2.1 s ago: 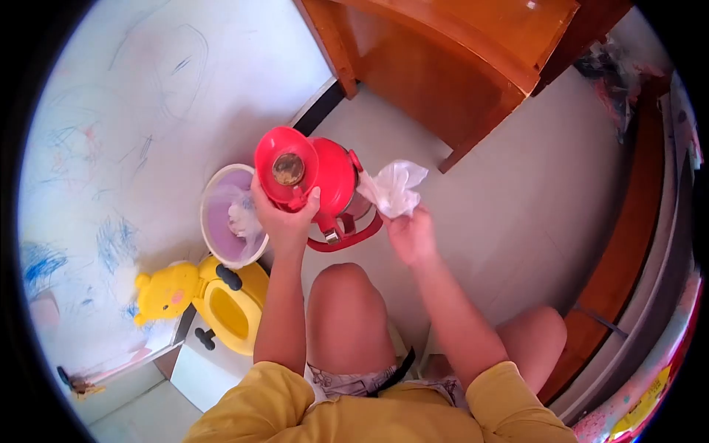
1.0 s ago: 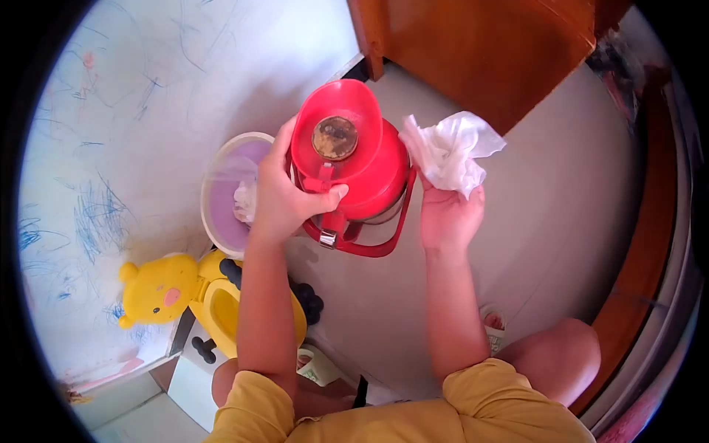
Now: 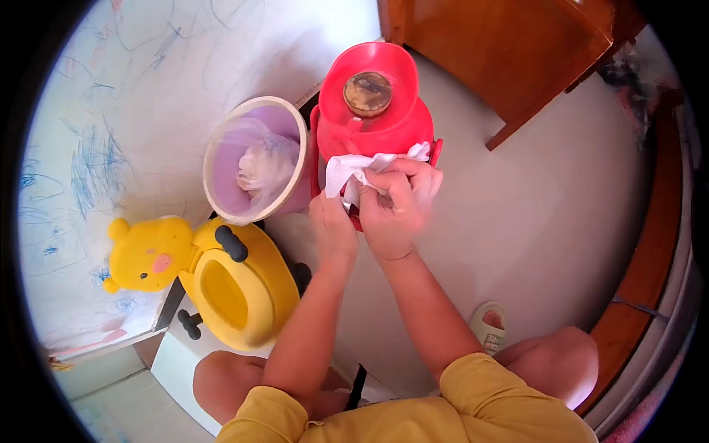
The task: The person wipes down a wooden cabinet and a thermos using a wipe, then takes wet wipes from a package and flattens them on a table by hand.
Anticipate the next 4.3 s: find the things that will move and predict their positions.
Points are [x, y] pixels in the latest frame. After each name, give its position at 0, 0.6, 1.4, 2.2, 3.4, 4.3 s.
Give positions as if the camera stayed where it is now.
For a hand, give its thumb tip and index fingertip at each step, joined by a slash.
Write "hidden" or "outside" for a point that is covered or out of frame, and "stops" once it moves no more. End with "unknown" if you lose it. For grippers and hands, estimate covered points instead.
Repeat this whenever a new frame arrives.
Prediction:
white wipe: [363, 169] [418, 165] [412, 137] [423, 128] [419, 118] [363, 161]
left hand: [327, 181]/[349, 196] [340, 193]/[368, 197] [338, 193]/[362, 186] [341, 196]/[367, 202] [337, 191]/[363, 198] [340, 193]/[364, 196]
right hand: [372, 178]/[371, 177] [410, 178]/[416, 174] [402, 160]/[423, 121] [421, 139]/[430, 113] [416, 137]/[428, 106] [383, 187]/[387, 153]

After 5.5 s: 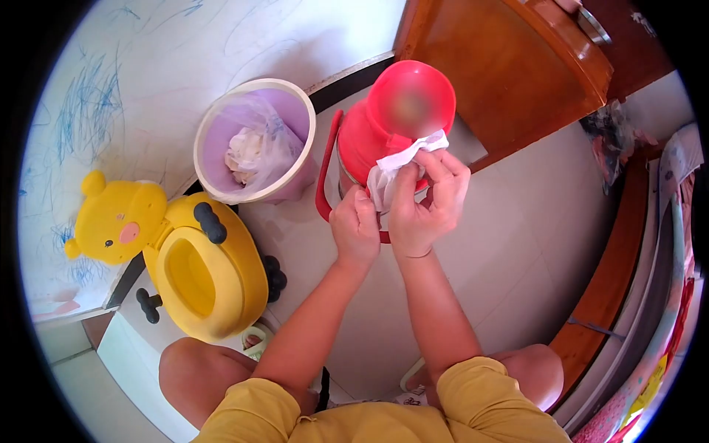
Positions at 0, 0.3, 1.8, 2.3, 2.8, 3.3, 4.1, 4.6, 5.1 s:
red thermos with cork stopper: [385, 133] [392, 136] [417, 137] [409, 141] [416, 141] [409, 142] [408, 143] [408, 143] [402, 142]
white wipe: [399, 163] [405, 169] [397, 155] [391, 167] [405, 156] [389, 172] [382, 136] [386, 168] [365, 158]
left hand: [359, 189]/[367, 207] [366, 191]/[371, 208] [396, 153]/[387, 147] [393, 168]/[382, 159] [400, 172]/[396, 153] [377, 189]/[387, 176] [394, 157]/[390, 138] [375, 183]/[380, 171] [358, 164]/[354, 159]
right hand: [407, 164]/[421, 150] [403, 176]/[409, 166] [392, 201]/[413, 193] [385, 200]/[406, 194] stops

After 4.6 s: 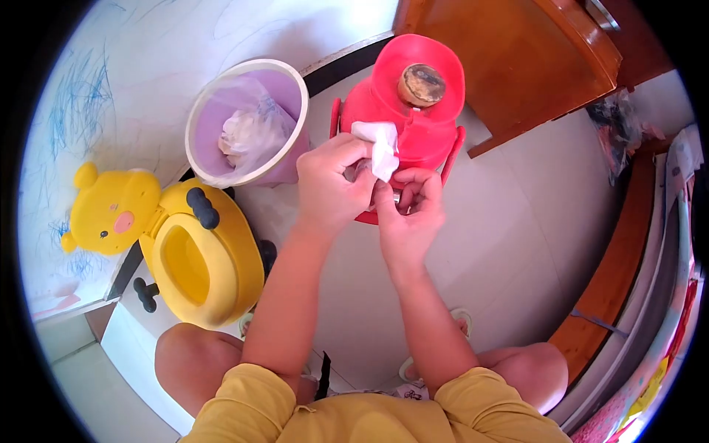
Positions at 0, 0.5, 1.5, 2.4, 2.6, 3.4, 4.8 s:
red thermos with cork stopper: [404, 120] [398, 119] [399, 115] [393, 109] [393, 125] [411, 114] [462, 135]
white wipe: [380, 146] [358, 136] [377, 149] [436, 137] [472, 131] [434, 136] [479, 136]
left hand: [368, 162]/[374, 148] [351, 143]/[347, 137] [356, 163]/[365, 150] [412, 200]/[425, 159] [382, 191]/[351, 130] [384, 169]/[376, 104] [496, 112]/[466, 62]
right hand: [382, 184]/[399, 178] [361, 183]/[381, 174] [359, 188]/[380, 176] [446, 151]/[434, 142] [494, 142]/[477, 133] [451, 132]/[450, 108] [457, 160]/[465, 140]

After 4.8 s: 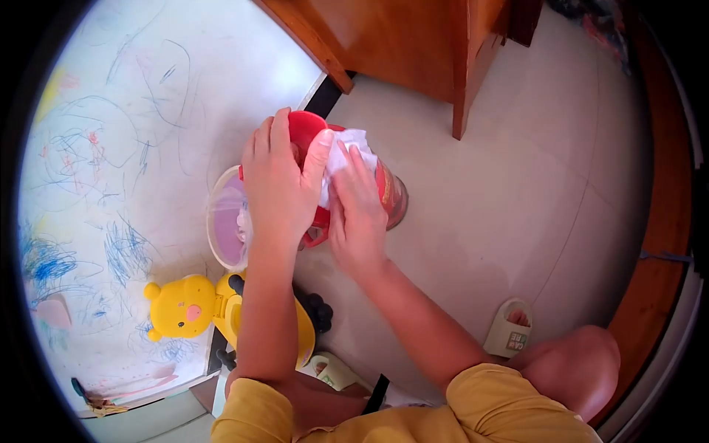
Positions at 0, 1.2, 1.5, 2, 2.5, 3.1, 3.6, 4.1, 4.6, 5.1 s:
red thermos with cork stopper: [332, 166] [312, 187] [328, 188] [334, 173] [347, 169] [336, 175] [329, 175] [329, 175] [330, 168] [334, 168]
white wipe: [347, 155] [345, 165] [357, 199] [359, 180] [355, 201] [401, 161] [387, 235] [444, 163] [355, 171] [358, 170]
left hand: [325, 134]/[287, 113] [329, 193]/[297, 127] [338, 164]/[304, 120] [321, 200]/[329, 174] [311, 208]/[331, 182] [347, 226]/[355, 213] [372, 220]/[359, 200] [290, 212]/[285, 195] [312, 192]/[313, 162] [328, 191]/[317, 161]
right hand: [336, 191]/[331, 170] [343, 197]/[343, 185] [339, 231]/[340, 217] [348, 209]/[349, 202] [333, 236]/[338, 222] [430, 157]/[408, 135] [414, 196]/[402, 208] [435, 148]/[442, 158] [343, 212]/[334, 190] [347, 205]/[354, 173]

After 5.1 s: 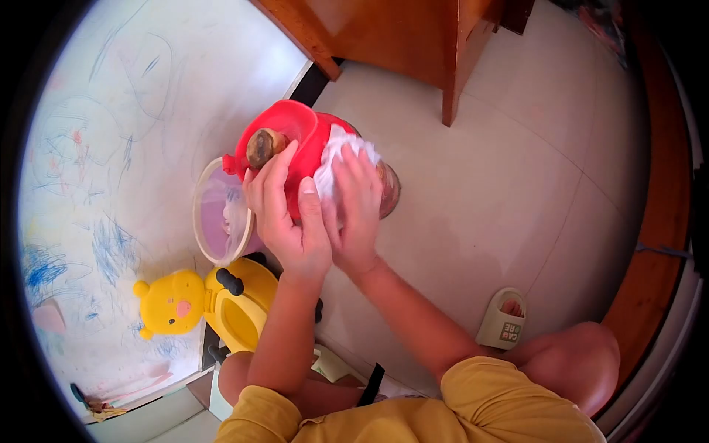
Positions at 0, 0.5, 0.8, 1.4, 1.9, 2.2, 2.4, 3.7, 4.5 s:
red thermos with cork stopper: [314, 155] [323, 157] [317, 164] [328, 158] [314, 155] [311, 153] [311, 150] [300, 154] [294, 158]
white wipe: [341, 157] [347, 165] [335, 134] [334, 177] [312, 180] [319, 171] [328, 129] [319, 172] [312, 150]
left hand: [307, 180]/[296, 148] [301, 174]/[293, 153] [292, 176]/[293, 158] [270, 195]/[278, 181] [242, 197]/[254, 187] [257, 169]/[213, 148] [310, 161]/[230, 137] [275, 163]/[211, 157] [290, 161]/[238, 147]
right hand: [330, 194]/[336, 160] [339, 189]/[353, 156] [333, 150]/[335, 119] [320, 214]/[325, 176] [304, 216]/[307, 181] [305, 203]/[311, 162] [307, 161]/[318, 115] [314, 200]/[309, 168] [311, 172]/[310, 138]

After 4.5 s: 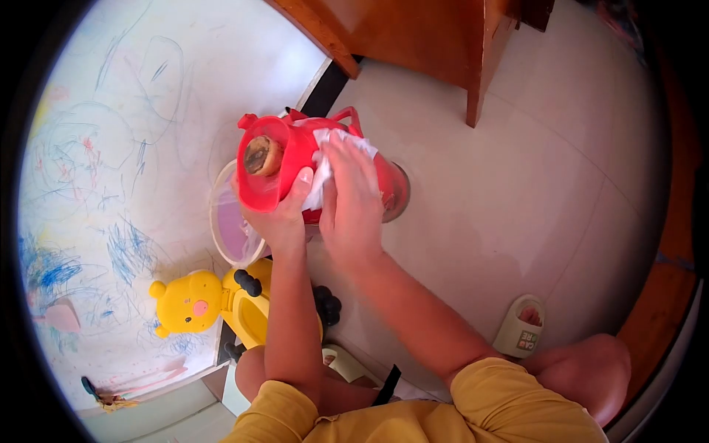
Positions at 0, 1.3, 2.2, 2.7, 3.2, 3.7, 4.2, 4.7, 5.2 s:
red thermos with cork stopper: [314, 164] [284, 157] [272, 173] [277, 167] [312, 158] [306, 164] [301, 165] [311, 159] [317, 155]
white wipe: [332, 157] [324, 137] [315, 167] [302, 192] [314, 171] [354, 180] [351, 166] [352, 148] [346, 167]
left hand: [309, 168]/[254, 152] [312, 167]/[268, 151] [296, 163]/[251, 146] [296, 165]/[256, 150] [278, 170]/[261, 159] [276, 173]/[261, 160] [282, 173]/[268, 161] [291, 161]/[271, 152] [295, 159]/[272, 149]
right hand: [331, 181]/[330, 145] [321, 155]/[313, 118] [319, 160]/[309, 129] [312, 189]/[300, 151] [301, 197]/[300, 159] [373, 174]/[371, 148] [340, 186]/[336, 165] [348, 180]/[337, 142] [337, 199]/[339, 158]

